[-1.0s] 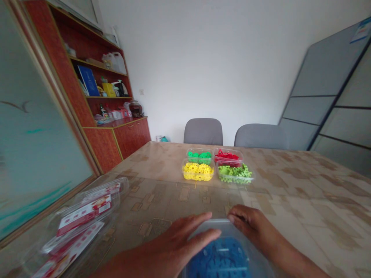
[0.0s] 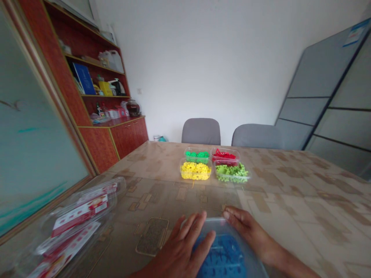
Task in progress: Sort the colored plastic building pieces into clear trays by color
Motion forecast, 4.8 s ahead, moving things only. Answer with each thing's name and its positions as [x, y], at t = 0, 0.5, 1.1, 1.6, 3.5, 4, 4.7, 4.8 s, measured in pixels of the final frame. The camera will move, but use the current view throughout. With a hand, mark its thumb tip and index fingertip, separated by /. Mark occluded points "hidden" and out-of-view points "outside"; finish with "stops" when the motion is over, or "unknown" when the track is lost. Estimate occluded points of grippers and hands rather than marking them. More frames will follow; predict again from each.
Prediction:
clear tray of blue pieces: [223, 257] [212, 257] [216, 249] [218, 247] hidden [356, 188] stops
plain translucent lid: [222, 249] [213, 245] [214, 240] [217, 238] hidden [362, 186] stops
left hand: [197, 257]/[212, 237] [197, 249]/[209, 231] [192, 244]/[205, 224] [186, 242]/[201, 218] [202, 263]/[214, 221] [151, 195]/[158, 178] [208, 207]/[215, 188] [214, 202]/[218, 183]
right hand: [225, 211]/[229, 228] [216, 247]/[211, 217] [219, 251]/[210, 223] [221, 244]/[208, 222] unknown

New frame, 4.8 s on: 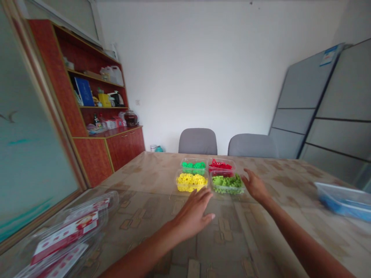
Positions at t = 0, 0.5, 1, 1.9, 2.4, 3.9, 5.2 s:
clear tray of lime green pieces: [227, 183] [228, 184] [235, 197] [219, 251] [217, 254] [213, 257] [211, 255]
left hand: [211, 217]/[215, 196] [211, 212]/[216, 195] [219, 216]/[218, 189] outside/[209, 219] [196, 239]/[208, 228] [197, 224]/[203, 225] [193, 220]/[196, 224]
right hand: [241, 175]/[241, 171] [238, 179]/[239, 176] [253, 190]/[247, 188] [233, 237]/[224, 227] [231, 238]/[227, 236] [224, 249]/[219, 249] [230, 270]/[235, 276]

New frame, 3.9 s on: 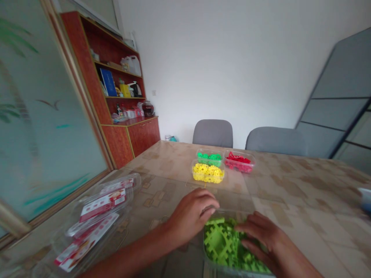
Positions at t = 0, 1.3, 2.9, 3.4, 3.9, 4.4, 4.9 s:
clear lid with red and white label: [103, 204] [103, 204] [88, 220] [110, 204] [130, 190] [163, 206] [186, 217]
left hand: [215, 212]/[221, 214] [212, 208]/[215, 212] [112, 211]/[121, 187] unknown
right hand: [242, 239]/[236, 239] [249, 260]/[254, 266] unknown

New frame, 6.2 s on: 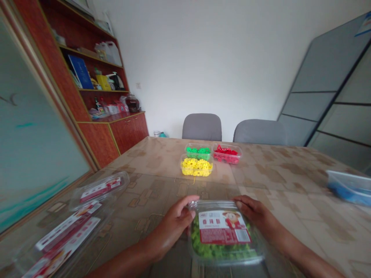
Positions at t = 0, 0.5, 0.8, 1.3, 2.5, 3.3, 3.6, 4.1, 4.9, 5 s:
clear tray of lime green pieces: [225, 245] [226, 246] [228, 246] [228, 247] [221, 237] stops
clear lid with red and white label: [224, 229] [224, 227] [225, 229] [225, 228] [201, 192] [202, 193] [202, 192] [213, 203] [207, 196] [209, 198]
left hand: [198, 211]/[198, 201] [197, 212]/[197, 201] [197, 214]/[197, 203] [199, 213]/[199, 197] [198, 208]/[196, 183] [199, 211]/[197, 184] [199, 211]/[197, 185] [205, 232]/[204, 193] [201, 218]/[201, 190] [202, 219]/[201, 190]
right hand: [235, 201]/[230, 207] [234, 201]/[229, 207] [237, 201]/[240, 215] [236, 202]/[240, 215] [208, 214]/[209, 221] unknown

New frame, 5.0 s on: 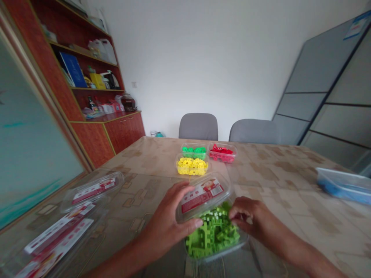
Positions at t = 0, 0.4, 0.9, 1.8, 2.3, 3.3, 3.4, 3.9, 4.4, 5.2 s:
clear lid with red and white label: [203, 196] [205, 200] [212, 212] [215, 218] [203, 195] [198, 190] [203, 197] [212, 217] [206, 204] [198, 193]
left hand: [196, 217]/[196, 189] [197, 223]/[197, 192] [206, 247]/[204, 204] [208, 262]/[203, 204] [198, 216]/[195, 191] [193, 208]/[190, 184] [197, 218]/[195, 190] [207, 257]/[204, 210] [200, 230]/[197, 197] [194, 213]/[190, 186]
right hand: [233, 216]/[235, 223] [224, 218]/[227, 227] [243, 188]/[237, 190] [233, 191]/[224, 199] [206, 210]/[199, 212] [217, 200]/[207, 202] [227, 188]/[220, 191] [224, 190]/[223, 201] [227, 205]/[225, 202] [227, 211]/[220, 205]

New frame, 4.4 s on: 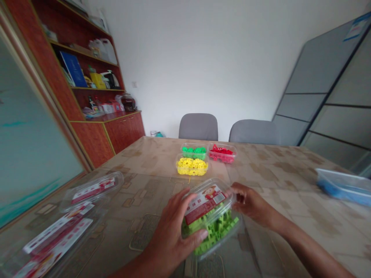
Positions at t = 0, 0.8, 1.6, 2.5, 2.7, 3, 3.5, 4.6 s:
clear tray of lime green pieces: [214, 231] [212, 228] [211, 227] [211, 227] [211, 227] [211, 227] [216, 231] [213, 239]
clear lid with red and white label: [205, 204] [198, 193] [196, 190] [185, 176] [188, 179] [191, 181] [210, 217] [208, 224]
left hand: [200, 230]/[197, 197] [193, 213]/[189, 186] [191, 207]/[188, 185] [181, 191]/[177, 172] [183, 195]/[180, 175] [185, 198]/[181, 175] [204, 257]/[201, 206] [195, 263]/[202, 213]
right hand: [226, 206]/[224, 202] [227, 211]/[220, 205] [232, 215]/[230, 215] [204, 200]/[201, 200] [202, 202]/[200, 207] [203, 203]/[205, 209] [226, 183]/[227, 193] [229, 201]/[223, 211]

